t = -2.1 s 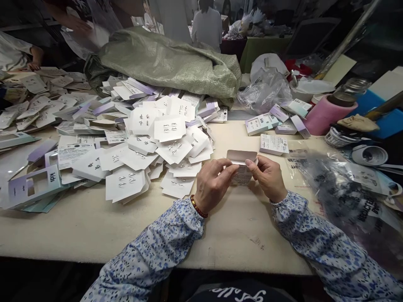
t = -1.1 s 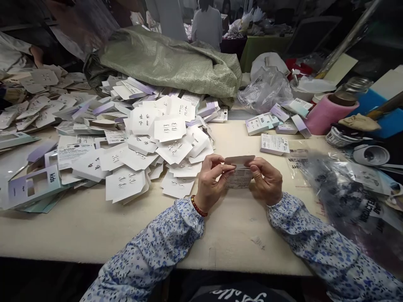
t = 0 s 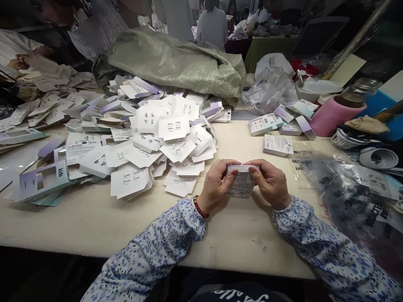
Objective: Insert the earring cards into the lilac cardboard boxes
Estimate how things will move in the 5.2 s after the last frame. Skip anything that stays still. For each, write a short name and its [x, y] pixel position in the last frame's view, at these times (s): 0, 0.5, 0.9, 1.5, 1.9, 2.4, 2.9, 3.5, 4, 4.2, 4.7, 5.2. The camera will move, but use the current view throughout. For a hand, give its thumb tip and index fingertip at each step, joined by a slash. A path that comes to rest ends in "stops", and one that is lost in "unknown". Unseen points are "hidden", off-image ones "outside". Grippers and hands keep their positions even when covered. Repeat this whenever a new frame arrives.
lilac and mint window box: [241, 180] [240, 177] [239, 177] [238, 179] [243, 180] [246, 183] [290, 110] [286, 118] stops
white earring card: [202, 139] [202, 139] [202, 139] [202, 139] [202, 139] [202, 139] [202, 139] [228, 128] [238, 166] stops
left hand: [238, 170]/[241, 165] [237, 170]/[237, 169] [233, 172]/[237, 170] [231, 173]/[232, 173] [232, 177]/[233, 175] [229, 177]/[237, 166] [228, 175]/[236, 168] [229, 173]/[235, 169] [229, 165]/[230, 163] [228, 163]/[227, 168] [238, 180]/[222, 147] [239, 178]/[229, 154]
right hand: [249, 168]/[243, 167] [248, 172]/[245, 167] [249, 173]/[246, 171] [251, 173]/[244, 169] [251, 175]/[244, 168] [247, 179]/[246, 165] [264, 142]/[267, 123] [231, 125]/[238, 130] [248, 157]/[250, 156] [243, 161]/[246, 157] [245, 163]/[251, 171] [237, 173]/[243, 159]

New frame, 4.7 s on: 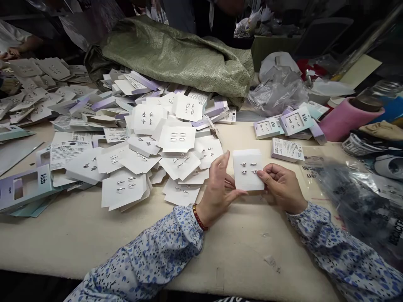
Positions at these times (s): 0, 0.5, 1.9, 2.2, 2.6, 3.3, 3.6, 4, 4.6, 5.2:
white earring card: [249, 169] [246, 172] [269, 158] [273, 160] [275, 159] [275, 157] [274, 157] [274, 156] [292, 158] [282, 151]
lilac and mint window box: hidden hidden hidden hidden hidden hidden hidden [175, 90] [254, 173] [245, 174]
lilac and mint window box: [217, 110] [217, 110] [220, 106] [227, 119] [224, 120] stops
left hand: [249, 191]/[230, 153] [248, 188]/[239, 161] [241, 124]/[235, 115] [239, 144]/[245, 137] [198, 112]/[185, 97] [175, 121]/[173, 107] [183, 142]/[192, 130] [170, 89]/[176, 97] [238, 172]/[236, 159] [243, 179]/[247, 171]
right hand: [256, 172]/[261, 179] [247, 183]/[253, 166] [263, 169]/[271, 153] [266, 168]/[275, 152] [268, 167]/[275, 152] [268, 167]/[274, 153] [267, 167]/[273, 153] [269, 166]/[273, 153] [287, 157]/[287, 151] [279, 161]/[280, 151]

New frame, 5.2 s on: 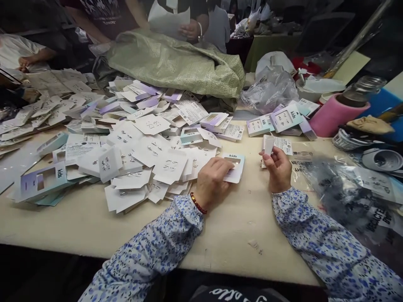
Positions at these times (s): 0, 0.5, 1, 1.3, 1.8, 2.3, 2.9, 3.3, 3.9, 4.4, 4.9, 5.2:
white earring card: [268, 146] [277, 181] [265, 182] [258, 176] hidden hidden hidden hidden hidden hidden hidden hidden
lilac and mint window box: [232, 167] [234, 162] [243, 164] [239, 164] [249, 165] [241, 162] [237, 163] [234, 161] [240, 165] [237, 167] stops
left hand: [231, 172]/[234, 165] [222, 162]/[229, 158] [237, 176]/[245, 169] [240, 176]/[247, 171] [233, 166]/[239, 168] [233, 162]/[234, 162] [229, 157]/[221, 153] [226, 159]/[228, 150] [232, 167]/[233, 167] [232, 163]/[225, 154] [233, 159]/[234, 158] [232, 162]/[233, 160]
right hand: [263, 154]/[268, 146] [272, 201]/[272, 163] [254, 187]/[270, 172] [244, 176]/[261, 165] [251, 164]/[257, 161] [239, 159]/[243, 160] [245, 158]/[250, 157] [246, 161]/[244, 159] [255, 151]/[253, 161] [243, 160]/[236, 158] [246, 162]/[236, 157] [249, 162]/[242, 159]

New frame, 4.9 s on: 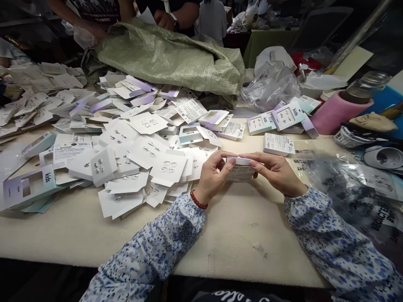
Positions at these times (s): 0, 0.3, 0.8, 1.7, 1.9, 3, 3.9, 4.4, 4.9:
lilac and mint window box: [241, 169] [240, 170] [239, 171] [251, 149] [271, 116] [256, 118] stops
white earring card: [210, 136] [210, 136] [210, 136] [210, 136] [210, 136] [236, 157] [242, 169] [242, 170] [251, 169]
left hand: [236, 160]/[237, 158] [235, 163]/[236, 161] [231, 163]/[236, 161] [233, 174]/[242, 161] [234, 177]/[243, 169] [227, 162]/[223, 171] [246, 185]/[228, 147] [250, 188]/[237, 158] [246, 176]/[242, 158]
right hand: [249, 162]/[239, 157] [252, 163]/[245, 159] [252, 165]/[244, 162] [264, 150]/[263, 144] [267, 138]/[268, 134] [255, 162]/[254, 151] [250, 168]/[251, 178] [252, 170]/[251, 179] [241, 181]/[252, 155]

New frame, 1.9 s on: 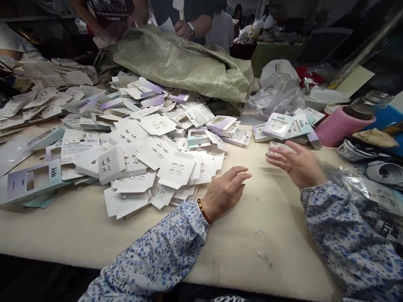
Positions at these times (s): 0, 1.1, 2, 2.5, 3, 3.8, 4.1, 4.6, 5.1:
lilac and mint window box: [278, 125] [263, 126] stops
lilac and mint window box: [222, 123] [222, 123] [222, 123] [222, 123] [222, 123] [224, 123] [241, 165] [238, 163] [253, 165]
white earring card: [217, 141] [244, 163] [250, 175] [249, 177] [257, 176] [289, 152] [296, 153] [290, 163] [270, 181]
left hand: [242, 183]/[252, 176] [237, 168]/[231, 176] [254, 192]/[238, 153] [257, 195]/[246, 164] [253, 183]/[250, 165] [247, 130]/[250, 133] [231, 148]/[233, 144] [241, 175]/[244, 168] [251, 173]/[257, 169]
right hand: [275, 147]/[275, 143] [263, 170]/[263, 159] [259, 175]/[258, 185] [260, 177]/[258, 186] [248, 187]/[260, 163] [282, 165]/[298, 145] [292, 160]/[298, 144] [300, 177]/[281, 155] [270, 193]/[271, 168]

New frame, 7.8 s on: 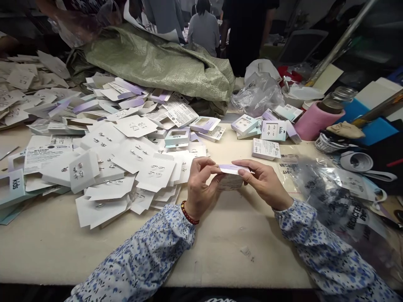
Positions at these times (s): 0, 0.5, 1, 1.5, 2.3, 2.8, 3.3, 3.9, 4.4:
lilac and mint window box: [231, 176] [235, 180] [230, 195] [238, 196] [234, 180] [236, 181] [236, 188] [237, 185] [237, 184]
left hand: [223, 173]/[222, 173] [231, 179]/[234, 171] [228, 182]/[237, 177] [230, 184]/[237, 182] [231, 174]/[231, 167] [233, 180]/[235, 171] [231, 180]/[232, 178] stops
right hand: [238, 170]/[232, 165] [242, 177]/[234, 169] [243, 179]/[234, 174] [249, 182]/[239, 177] [244, 175]/[238, 167] [243, 177]/[239, 169] [244, 179]/[238, 175] [246, 178]/[241, 176] [245, 178]/[246, 177]

